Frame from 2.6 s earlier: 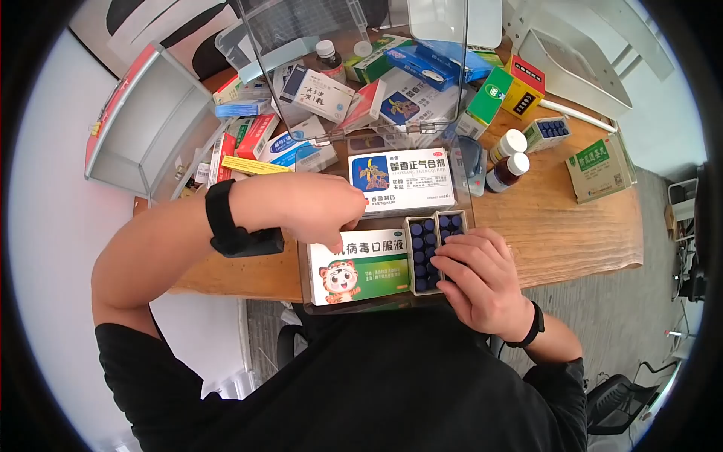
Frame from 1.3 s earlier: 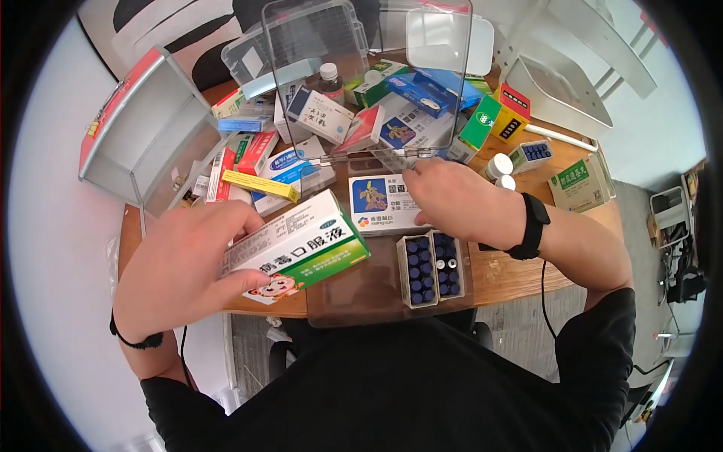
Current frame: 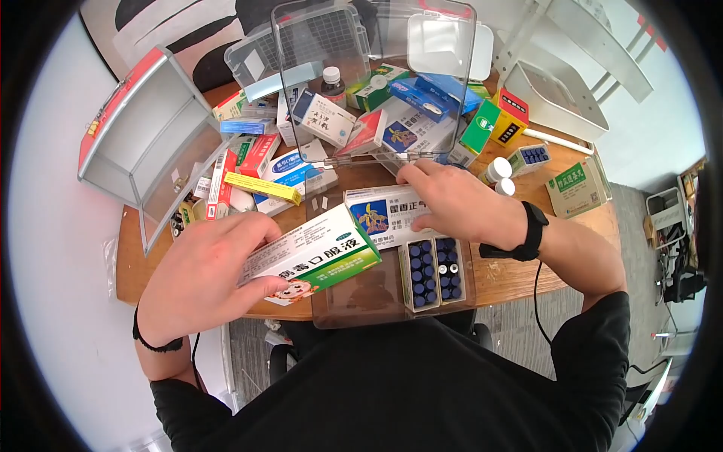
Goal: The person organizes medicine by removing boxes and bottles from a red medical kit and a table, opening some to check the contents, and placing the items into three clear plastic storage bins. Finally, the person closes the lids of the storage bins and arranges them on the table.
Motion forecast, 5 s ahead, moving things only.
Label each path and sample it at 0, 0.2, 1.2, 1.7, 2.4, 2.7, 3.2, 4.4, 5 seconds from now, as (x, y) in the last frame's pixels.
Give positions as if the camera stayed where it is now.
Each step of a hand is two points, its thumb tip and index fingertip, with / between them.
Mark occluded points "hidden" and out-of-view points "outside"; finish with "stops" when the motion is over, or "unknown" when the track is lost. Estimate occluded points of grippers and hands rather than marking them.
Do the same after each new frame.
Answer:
white and green medicine box with cartoon tiger: (311, 254) (313, 251) (410, 218) (406, 224) (395, 222) (404, 212) (413, 208) (396, 208) (396, 208)
white medicine box with blue plant picture: (393, 215) (392, 206) (395, 174) (394, 186) (396, 184) stops
left hand: (278, 288)/(264, 248) (283, 284)/(269, 242) (366, 240)/(373, 220) (367, 238)/(366, 230) (361, 240)/(346, 226) (368, 233)/(355, 220) (367, 217)/(362, 213) (272, 259)/(269, 282) (254, 259)/(250, 269)
right hand: (421, 228)/(411, 184) (421, 218)/(413, 183) (428, 192)/(419, 157) (420, 207)/(421, 180) (436, 195)/(426, 173) (467, 193)/(468, 180) (468, 262)/(478, 253) (590, 210)/(607, 197) (577, 231)/(585, 231)

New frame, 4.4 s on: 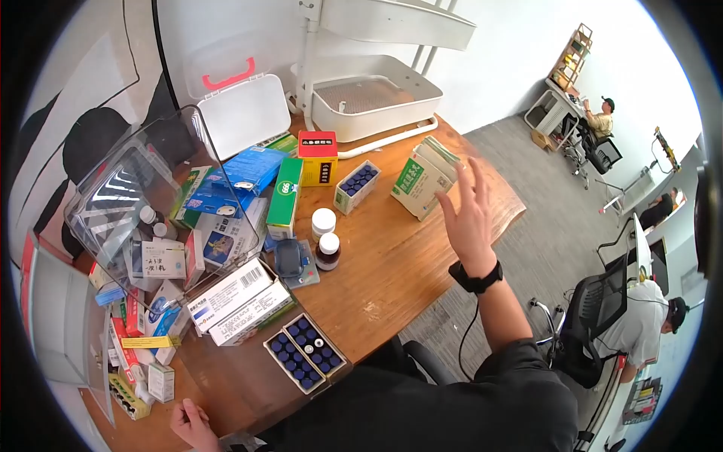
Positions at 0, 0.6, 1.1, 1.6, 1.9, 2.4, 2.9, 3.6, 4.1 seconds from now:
beige and green medicine box: (419, 185) (411, 203) (259, 347) (238, 338) (233, 338) (224, 352) (250, 335) (244, 334) (254, 337)
left hand: (188, 396)/(199, 414) (179, 400)/(182, 408) (254, 398)/(203, 353) (224, 372)/(200, 350) (219, 373)/(196, 354) (212, 387)/(188, 373) (221, 365)/(209, 351) (222, 367)/(204, 353) (228, 373)/(214, 358)
right hand: (441, 198)/(454, 175) (436, 228)/(443, 225) (308, 352)/(313, 332) (307, 320)/(299, 306) (308, 339)/(287, 325) (305, 352)/(279, 331) (305, 350)/(287, 338) (310, 354)/(287, 337) (308, 347)/(294, 338)

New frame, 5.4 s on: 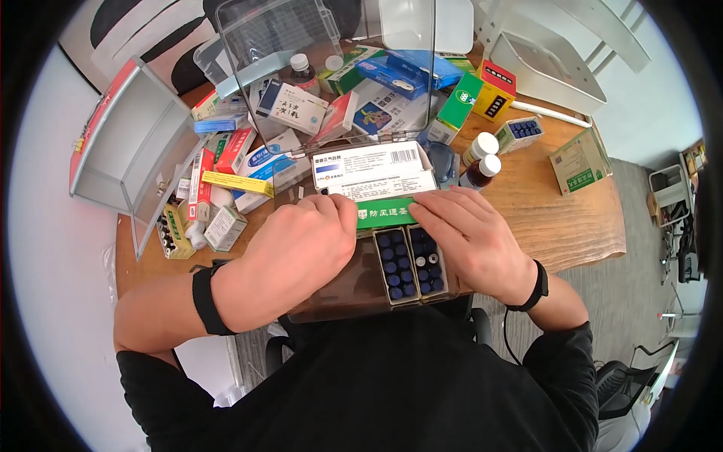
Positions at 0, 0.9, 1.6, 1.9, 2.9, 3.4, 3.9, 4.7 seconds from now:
white and green medicine box with cartoon tiger: (382, 189) (382, 189) (382, 189) (382, 189) (382, 189) (380, 198) (394, 175) (506, 189)
beige and green medicine box: (384, 212) (379, 213) (348, 198) (336, 232) (327, 260) (330, 273) (330, 258) (341, 266)
left hand: (328, 234)/(325, 213) (332, 236)/(328, 203) (301, 225)/(295, 186) (307, 263)/(288, 215) (304, 231)/(290, 220) (315, 275)/(304, 244) (313, 256)/(309, 220) (328, 279)/(361, 243)
right hand: (438, 241)/(419, 205) (432, 227)/(413, 201) (412, 222)/(412, 171) (378, 202)/(363, 172) (373, 235)/(362, 222) (375, 217)/(371, 193) (409, 191)/(409, 165) (531, 200)/(536, 181)

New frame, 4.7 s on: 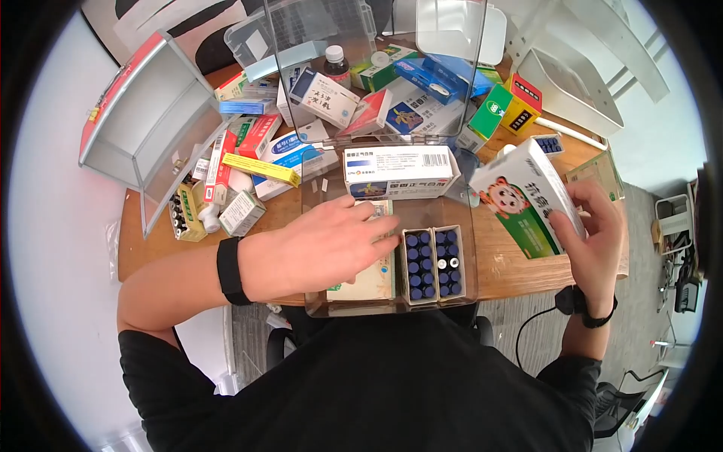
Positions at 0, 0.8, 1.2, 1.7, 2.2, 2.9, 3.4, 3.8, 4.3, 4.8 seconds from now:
white and green medicine box with cartoon tiger: (528, 201) (524, 249) (529, 246) (531, 245) (537, 244) (531, 272) stops
white medicine box with blue plant picture: (399, 171) (406, 169) (407, 172) (403, 174) (366, 139) (261, 192) (271, 189) (276, 191) (267, 193) (271, 198)
beige and green medicine box: (361, 262) (355, 253) (355, 253) (355, 253) (355, 253) (355, 242) (365, 224) (360, 227) (354, 234) (356, 224)
left hand: (348, 274)/(386, 241) (354, 198)/(369, 155) (352, 205)/(375, 156) (358, 195)/(377, 153) (310, 178)/(311, 121) (226, 241)/(213, 186) (233, 242)/(220, 182) (237, 244)/(224, 182) (231, 248)/(219, 187) (235, 253)/(221, 190)
right hand: (553, 215)/(559, 196) (543, 251)/(544, 242) (549, 245)/(551, 237) (520, 263)/(556, 229) (529, 263)/(551, 227) (375, 204)/(383, 192) (403, 187)/(416, 188) (401, 213)/(382, 179) (393, 242)/(341, 197) (385, 229)/(393, 202)

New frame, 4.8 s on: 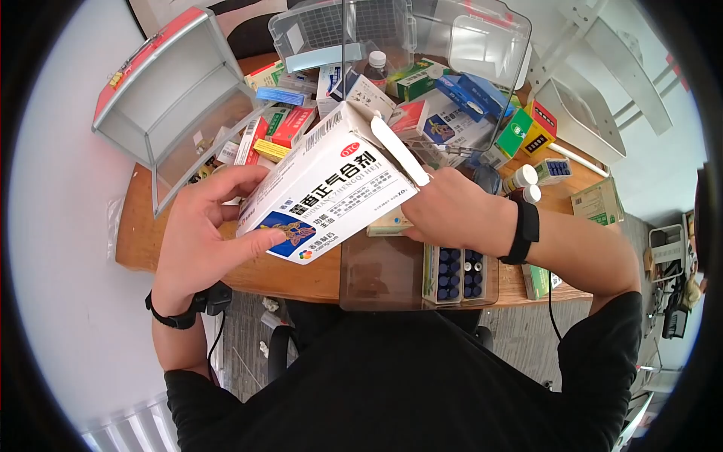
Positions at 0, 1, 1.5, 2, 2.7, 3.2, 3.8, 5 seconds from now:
white medicine box with blue plant picture: (330, 185) (428, 189) (433, 193) (418, 193) (415, 196) (407, 194) stops
beige and green medicine box: (390, 224) (429, 228) stops
left hand: (281, 238)/(269, 171) (391, 196)/(391, 159) (399, 233)/(400, 163) (373, 223)/(382, 165) (372, 229)/(381, 173) (362, 217)/(372, 179) (359, 221)/(368, 179) (358, 225)/(367, 179)
right hand: (415, 231)/(425, 207) (516, 181)/(507, 169) (493, 198)/(493, 193) (482, 195)/(494, 203) (483, 194)/(490, 194) (473, 206)/(492, 200) (475, 204)/(494, 203) (470, 207)/(465, 186)

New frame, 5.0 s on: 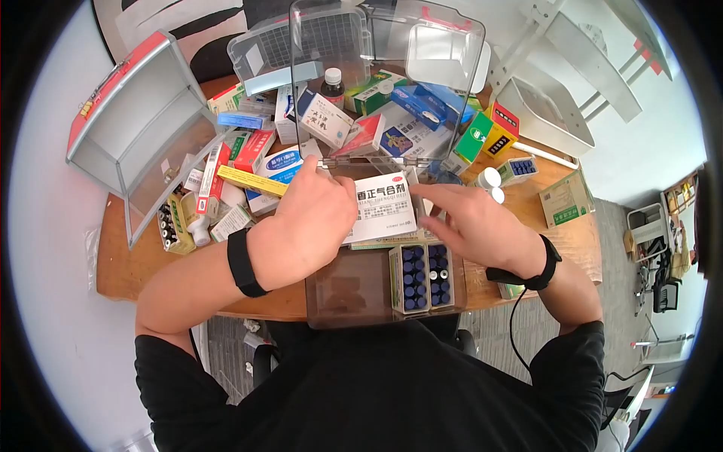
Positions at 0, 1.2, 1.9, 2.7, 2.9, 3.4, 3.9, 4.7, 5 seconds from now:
white and green medicine box with cartoon tiger: (511, 289) (511, 289) (511, 289) (511, 256) (514, 257) (507, 252) stops
white medicine box with blue plant picture: (367, 209) (374, 210) (405, 202) stops
left hand: (322, 243)/(326, 198) (331, 242)/(336, 197) (365, 223)/(371, 189) (368, 248)/(391, 191) (335, 259)/(334, 207) (317, 293)/(309, 261) (315, 314)/(300, 232) (317, 308)/(309, 233) (323, 297)/(311, 229)
right hand: (428, 218)/(421, 197) (428, 209)/(425, 213) (483, 223)/(459, 206) (501, 284)/(526, 251) (509, 283)/(529, 250) (500, 278)/(521, 245) (504, 277)/(523, 258) stops

